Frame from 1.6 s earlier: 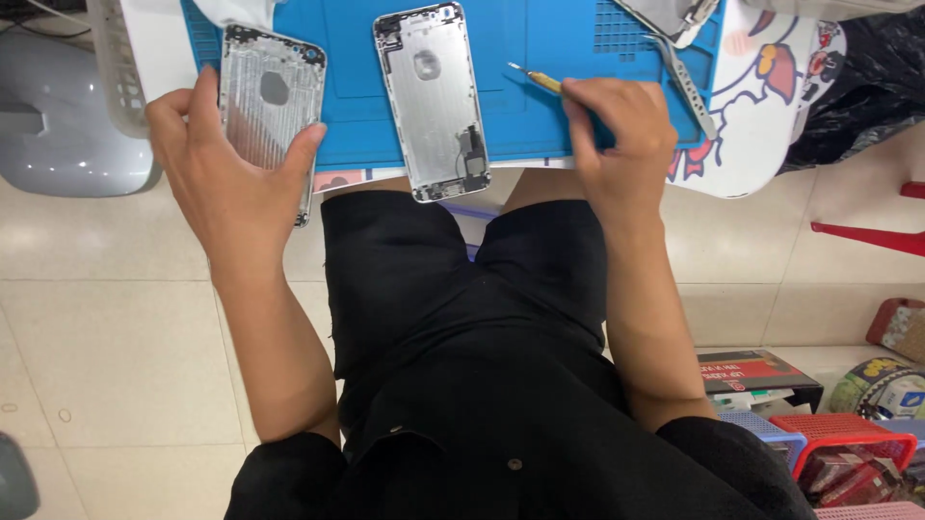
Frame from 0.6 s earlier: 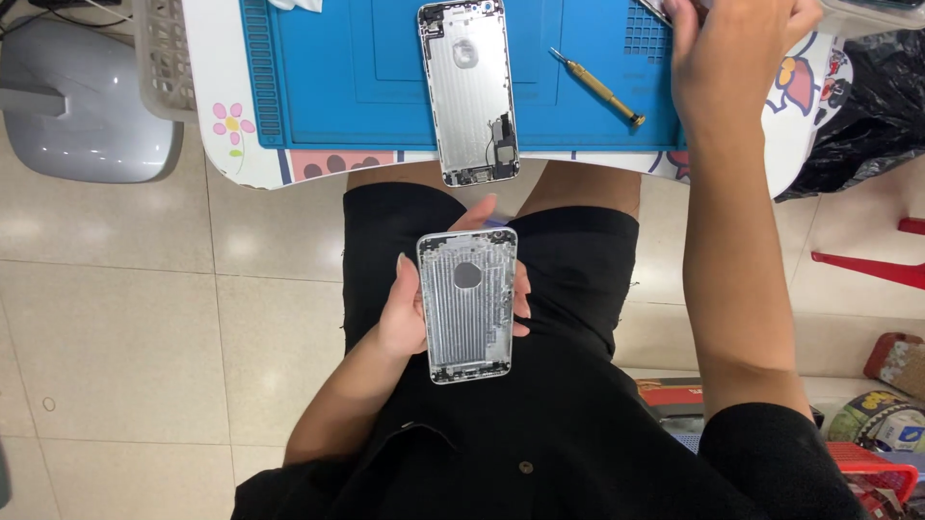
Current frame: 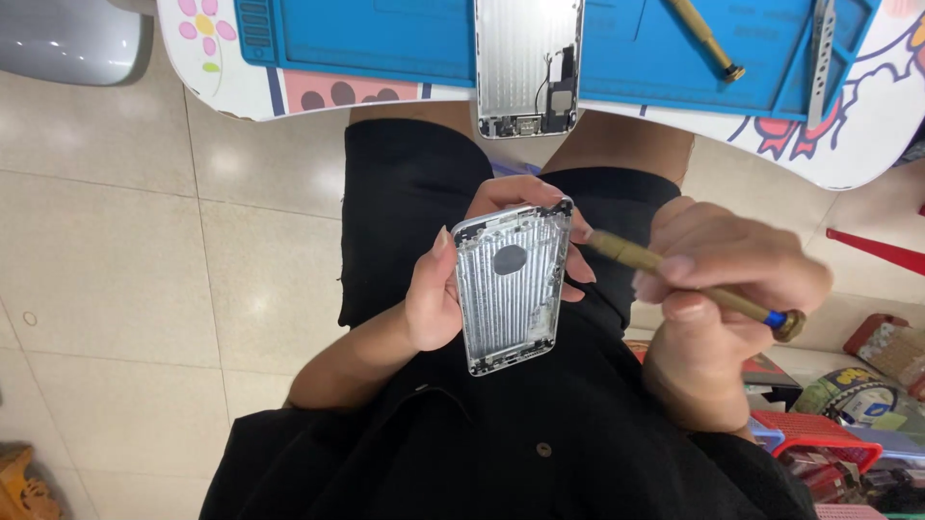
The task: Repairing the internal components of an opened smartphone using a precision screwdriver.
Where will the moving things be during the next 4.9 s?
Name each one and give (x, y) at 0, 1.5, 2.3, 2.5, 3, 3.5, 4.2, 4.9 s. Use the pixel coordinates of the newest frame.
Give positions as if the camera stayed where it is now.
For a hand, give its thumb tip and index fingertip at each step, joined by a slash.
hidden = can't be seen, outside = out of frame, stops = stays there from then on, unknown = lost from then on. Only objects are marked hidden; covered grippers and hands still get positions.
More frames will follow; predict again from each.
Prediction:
empty silver phone back housing: (513, 286) (491, 257) (498, 258) (500, 256) (423, 173) (333, 11) outside (346, 40)
gold screwdriver with blue band: (682, 279) (595, 262) (583, 271) (585, 263) (514, 131) outside outside (413, 5)
left hand: (436, 224)/(546, 203) (449, 233)/(533, 185) (452, 208)/(550, 178) (448, 207)/(548, 170) (346, 75)/(466, 77) outside outside outside
right hand: (685, 295)/(680, 263) (567, 263)/(583, 241) (540, 284)/(559, 237) (544, 267)/(545, 234) (465, 140)/(461, 105) outside outside (365, 24)/outside

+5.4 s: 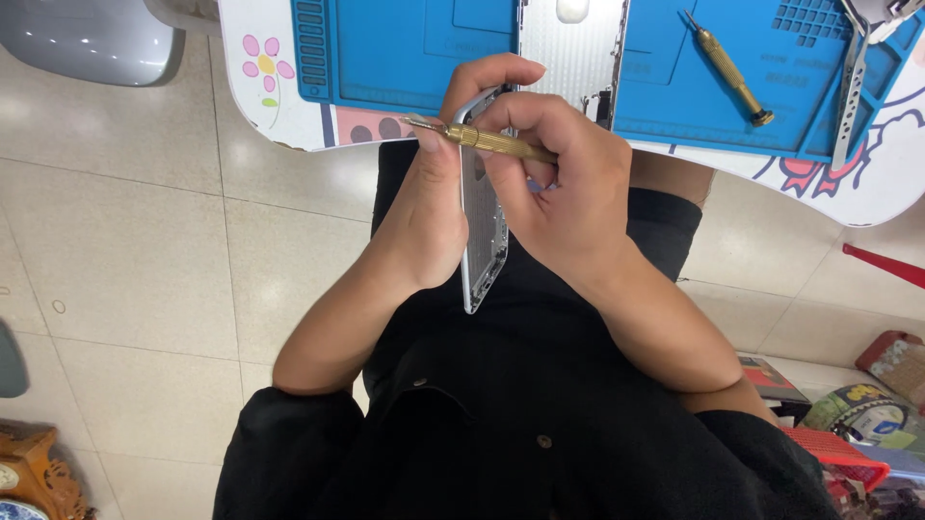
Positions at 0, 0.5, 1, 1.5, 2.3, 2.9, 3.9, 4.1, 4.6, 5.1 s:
empty silver phone back housing: (486, 202) (514, 255) (520, 252) (503, 209) outside outside outside outside outside outside
gold screwdriver with blue band: (513, 147) (509, 151) (548, 124) (543, 102) (559, 10) (564, 12) outside outside outside outside
left hand: (409, 135)/(530, 77) (442, 155)/(544, 116) (481, 117)/(566, 140) (477, 110)/(559, 114) outside outside outside outside outside outside
right hand: (489, 143)/(500, 125) (498, 156)/(514, 143) (537, 136)/(559, 128) (530, 110)/(558, 90) (546, 10)/outside (551, 14)/outside (566, 15)/outside (554, 14)/outside (566, 21)/outside (577, 5)/outside

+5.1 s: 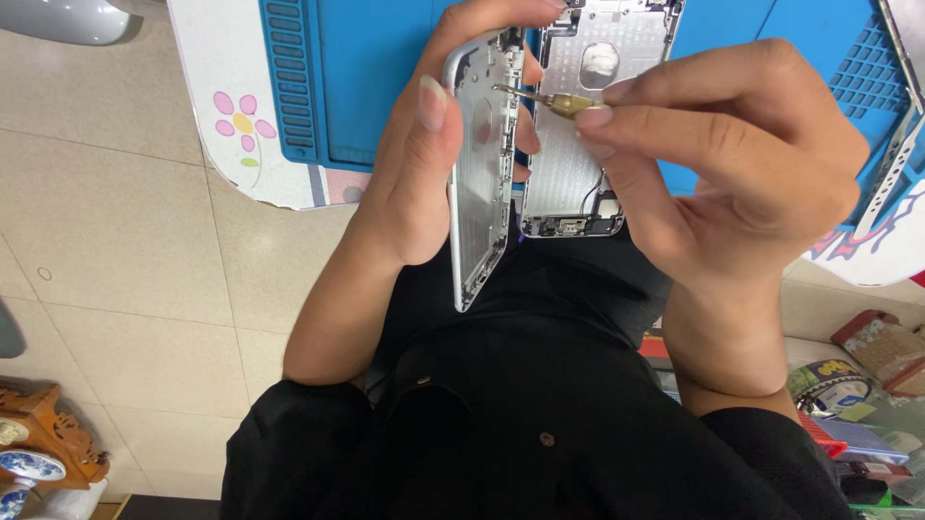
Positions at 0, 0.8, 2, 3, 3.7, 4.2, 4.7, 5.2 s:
empty silver phone back housing: (484, 168) (449, 80) (444, 87) stops
gold screwdriver with blue band: (622, 117) (740, 230) (698, 437) outside outside (717, 512) (711, 508) (707, 498)
left hand: (415, 104)/(524, 33) outside/(370, 9) (587, 464)/(578, 450) outside (606, 515)/(605, 507) outside/(579, 474) (604, 488)/(594, 482) (599, 489)/(586, 466)
right hand: (612, 128)/(606, 120) (720, 222)/(755, 212) (700, 439)/(707, 420) outside outside/(717, 501) outside/(732, 484) outside/(732, 479) (722, 511)/(722, 471)

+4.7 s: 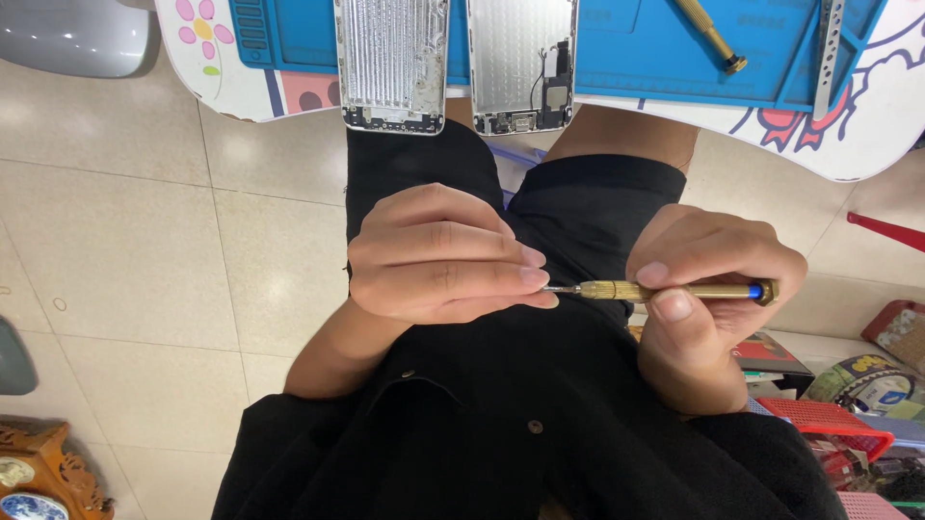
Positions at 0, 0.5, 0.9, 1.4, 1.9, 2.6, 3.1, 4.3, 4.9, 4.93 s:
gold screwdriver with blue band: (658, 290) (656, 288) (672, 198) outside outside outside outside outside hidden hidden
left hand: (556, 296)/(536, 269) (552, 302)/(528, 254) (470, 143)/(464, 103) (502, 52)/outside (497, 24)/outside outside outside (497, 19)/outside (496, 27)/outside (499, 28)/outside
right hand: (666, 286)/(677, 265) (665, 285)/(669, 266) (659, 203)/(682, 178) outside outside outside outside outside outside outside

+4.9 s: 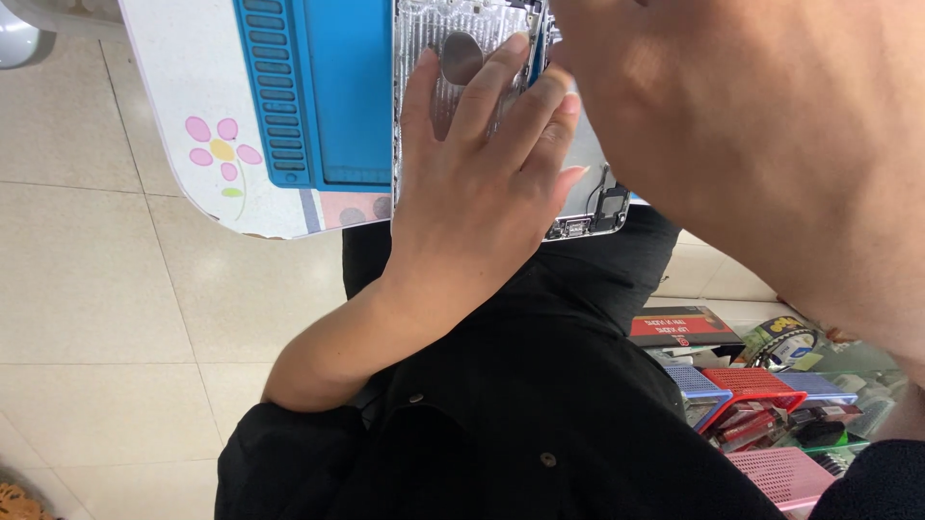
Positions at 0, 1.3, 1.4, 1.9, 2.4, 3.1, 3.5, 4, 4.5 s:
empty silver phone back housing: (460, 110) (460, 110) (460, 110) (443, 126) (534, 401) (652, 485) (654, 484) (643, 455) (654, 481)
plain gold precision screwdriver: hidden hidden hidden (818, 190) (792, 415) outside outside (785, 507) (760, 485)
left hand: (571, 177)/(560, 104) (529, 159)/(521, 97) (497, 139)/(449, 55) (488, 162)/(393, 57) (574, 459)/(603, 333) outside/(710, 421) outside/(714, 415) outside/(686, 372) outside/(706, 388)
right hand: (638, 57)/(612, 7) (816, 46)/(812, 25) (804, 65)/(805, 40) (806, 179)/(816, 174) (766, 395)/(758, 371) outside/(765, 485) outside/(762, 480) (731, 474)/(739, 451) (701, 440)/(736, 421)

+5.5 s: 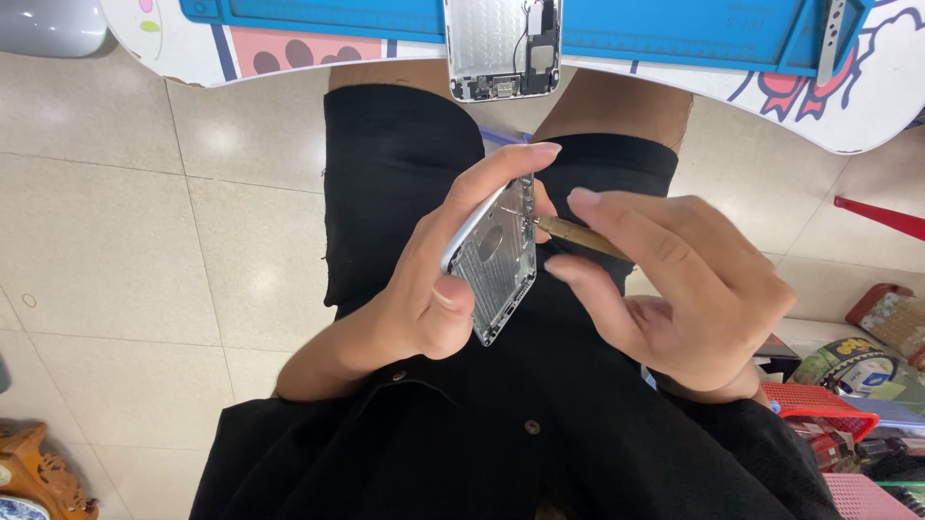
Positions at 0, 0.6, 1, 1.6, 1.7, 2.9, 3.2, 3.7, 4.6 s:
empty silver phone back housing: (494, 259) (483, 256) (486, 261) (490, 254) (488, 253) (488, 246) (489, 247) (492, 247) (338, 19)
plain gold precision screwdriver: (604, 244) (593, 237) (598, 250) (602, 244) (601, 242) (600, 236) (601, 237) (607, 239) outside
left hand: (435, 290)/(536, 144) (420, 289)/(526, 137) (419, 290)/(534, 145) (458, 291)/(537, 146) (454, 286)/(532, 146) (436, 286)/(533, 137) (430, 288)/(534, 137) (428, 285)/(533, 139) outside
right hand: (556, 252)/(586, 201) (550, 246)/(579, 193) (560, 240)/(572, 221) (555, 243)/(576, 206) (558, 225)/(570, 221) (569, 230)/(589, 211) (572, 223)/(592, 207) (575, 228)/(592, 229) (576, 25)/outside

